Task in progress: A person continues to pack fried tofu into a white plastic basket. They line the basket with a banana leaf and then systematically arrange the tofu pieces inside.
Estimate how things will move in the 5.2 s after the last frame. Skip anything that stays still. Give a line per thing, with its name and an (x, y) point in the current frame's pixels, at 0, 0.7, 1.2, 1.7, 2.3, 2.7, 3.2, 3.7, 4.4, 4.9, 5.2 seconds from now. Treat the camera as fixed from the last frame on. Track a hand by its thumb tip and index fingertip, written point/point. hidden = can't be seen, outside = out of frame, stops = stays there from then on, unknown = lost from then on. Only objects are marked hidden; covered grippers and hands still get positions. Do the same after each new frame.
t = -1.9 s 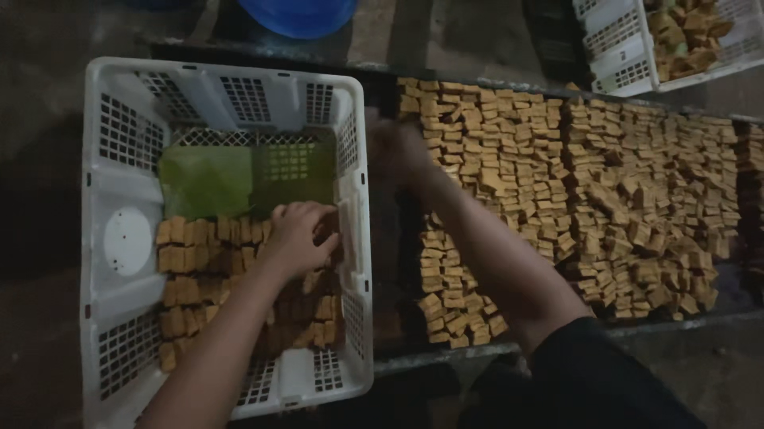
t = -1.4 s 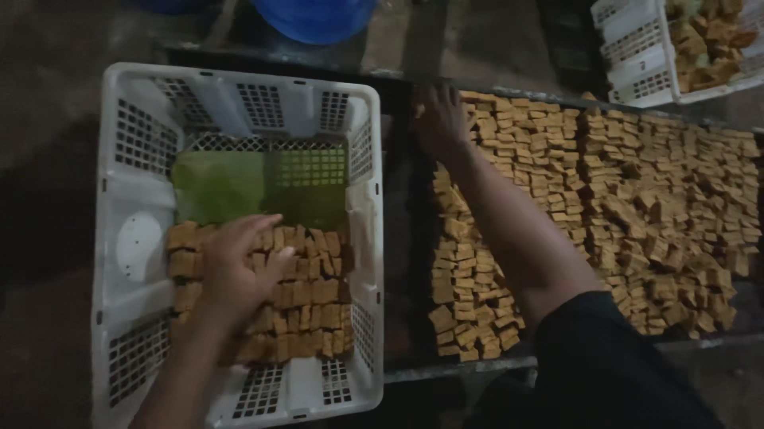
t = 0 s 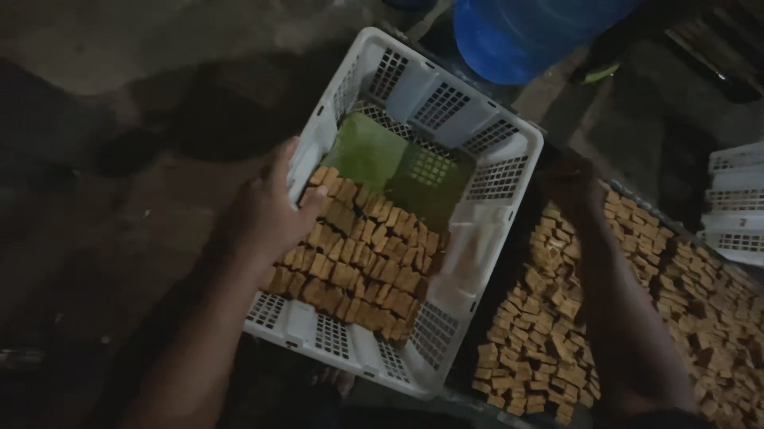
bunch of fried tofu pieces: (553, 182) (332, 173) (368, 175) (363, 178) hidden hidden hidden hidden hidden (334, 162) (334, 162)
bunch of fried tofu pieces: (486, 363) (486, 363) hidden hidden (481, 371) (476, 365) (530, 324) (374, 178) (389, 189) hidden hidden
left hand: (322, 197)/(293, 142) (310, 186)/(284, 148) (360, 154)/(368, 147) (353, 171)/(354, 178) (358, 176)/(352, 165) (355, 181)/(356, 174) (364, 180)/(358, 181) (350, 174)/(352, 174) (385, 195)/(377, 169) (407, 210)/(406, 186) (400, 212)/(402, 192)
right hand: (551, 170)/(557, 170) (343, 166)/(323, 151) (376, 178)/(370, 165) (365, 170)/(364, 161) (484, 389)/(484, 343) (475, 376)/(475, 339) (504, 345)/(539, 306) (388, 198)/(384, 185) (403, 200)/(400, 188) (436, 195)/(438, 181) (499, 331)/(494, 329)

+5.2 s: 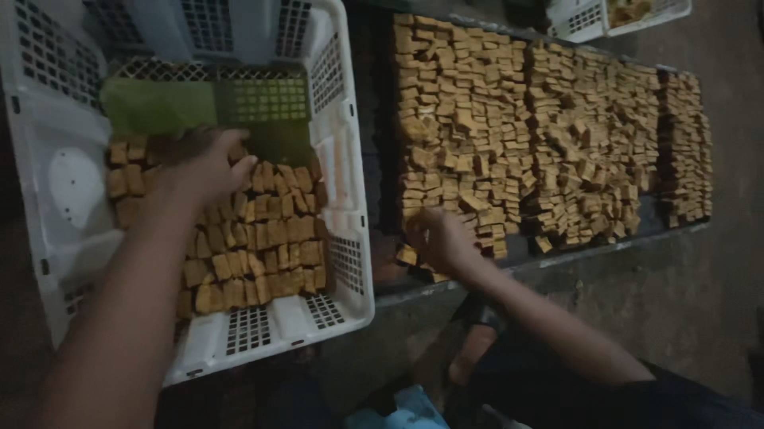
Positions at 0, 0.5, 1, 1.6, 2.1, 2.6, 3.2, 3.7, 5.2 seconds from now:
bunch of fried tofu pieces: (413, 197) (413, 197) (412, 207) (405, 206) (403, 208) (395, 209) (386, 208) (406, 139) (270, 133)
left hand: (254, 161)/(247, 138) (253, 153)/(244, 130) (252, 153)/(242, 133) (252, 154)/(242, 134) (254, 153)/(243, 131) (253, 153)/(244, 133) (253, 152)/(242, 134) (253, 156)/(245, 138) (279, 129)/(252, 138)
right hand: (411, 219)/(408, 220) (414, 260)/(413, 248) (415, 231)/(410, 184) (405, 212)/(401, 182) (404, 226)/(403, 189) (383, 219)/(393, 196) (369, 248)/(365, 213) (387, 176)/(383, 105) (289, 146)/(277, 141)

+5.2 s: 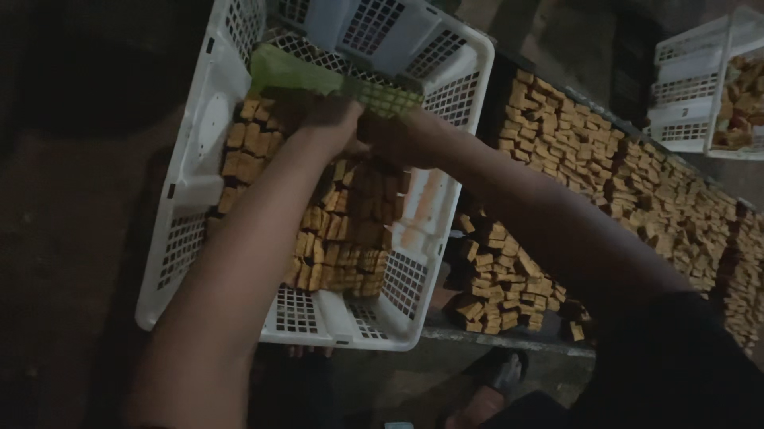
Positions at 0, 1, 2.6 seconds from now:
bunch of fried tofu pieces: (377, 137) (386, 162) (387, 162)
left hand: (384, 136)/(353, 135) (384, 178)/(380, 157) (432, 425)/outside
right hand: (384, 154)/(375, 145) (405, 167)/(404, 152) (629, 410)/(597, 345)

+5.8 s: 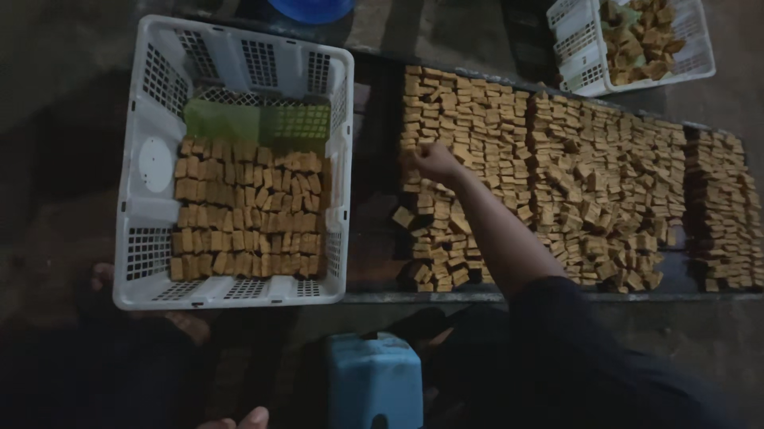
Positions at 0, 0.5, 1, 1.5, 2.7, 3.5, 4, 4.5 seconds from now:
bunch of fried tofu pieces: (411, 164) (410, 165) (419, 166) (349, 114) (220, 122) (226, 118) (220, 132) hidden
right hand: (411, 150)/(416, 158) (399, 170)/(407, 156) (412, 182)/(421, 156) (357, 126)/(362, 116) (233, 124)/(229, 128) (223, 129)/(220, 127) (308, 128)/(303, 103) (411, 233)/(401, 214)

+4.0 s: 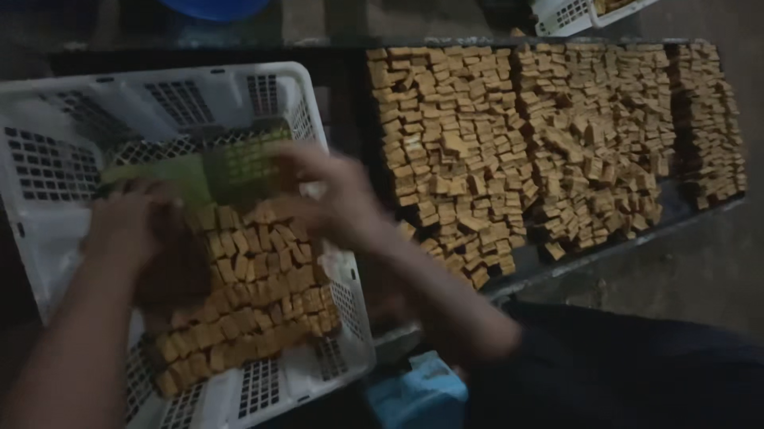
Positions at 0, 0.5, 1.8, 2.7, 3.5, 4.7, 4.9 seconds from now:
bunch of fried tofu pieces: (161, 214) hidden hidden hidden hidden (130, 208) (130, 208)
bunch of fried tofu pieces: hidden (410, 227) (401, 193) (312, 153) (196, 183) (211, 192) (216, 194)
left hand: (170, 232)/(176, 202) (188, 210)/(175, 185) (190, 207)/(178, 185) (158, 212)/(160, 214) (182, 204)/(176, 162) (231, 193)/(224, 177) (223, 199)/(227, 176)
right hand: (277, 192)/(263, 163) (416, 247)/(400, 229) (404, 207)/(396, 169) (354, 149)/(339, 132) (188, 182)/(180, 183) (392, 161)/(390, 122) (396, 152)/(390, 121)

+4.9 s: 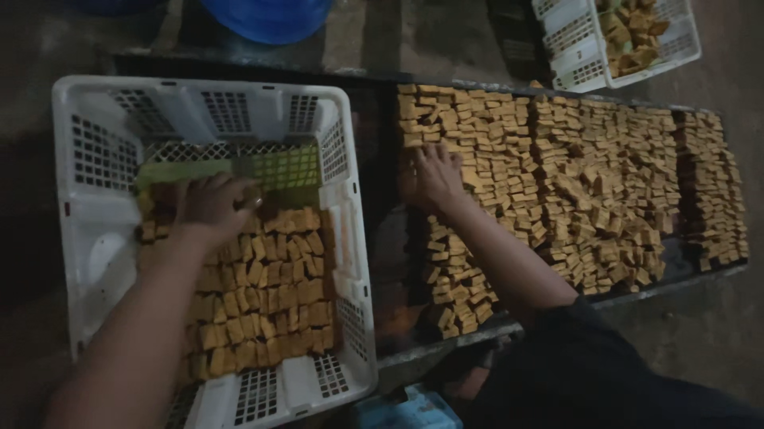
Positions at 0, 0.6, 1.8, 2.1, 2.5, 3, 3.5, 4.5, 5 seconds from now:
bunch of fried tofu pieces: (242, 198) (234, 200) hidden hidden hidden hidden (217, 196) stops
bunch of fried tofu pieces: (409, 174) (402, 183) (271, 184) (266, 191) (268, 189) (278, 185) (299, 188) (284, 200) hidden
bunch of fried tofu pieces: hidden hidden hidden hidden hidden hidden hidden (414, 153) (316, 175)
left hand: (248, 204)/(255, 183) (257, 198)/(254, 181) (257, 209)/(245, 185) (259, 209)/(250, 182) (262, 206)/(254, 177) (262, 205)/(255, 175) (298, 211)/(293, 192) (297, 208)/(302, 183) (304, 218)/(313, 201)
right hand: (415, 179)/(413, 150) (398, 194)/(396, 167) (294, 189)/(300, 182) (274, 196)/(276, 188) (268, 198)/(281, 189) (284, 196)/(294, 192) (313, 191)/(322, 188) (412, 157)/(413, 145) (317, 172)/(325, 170)

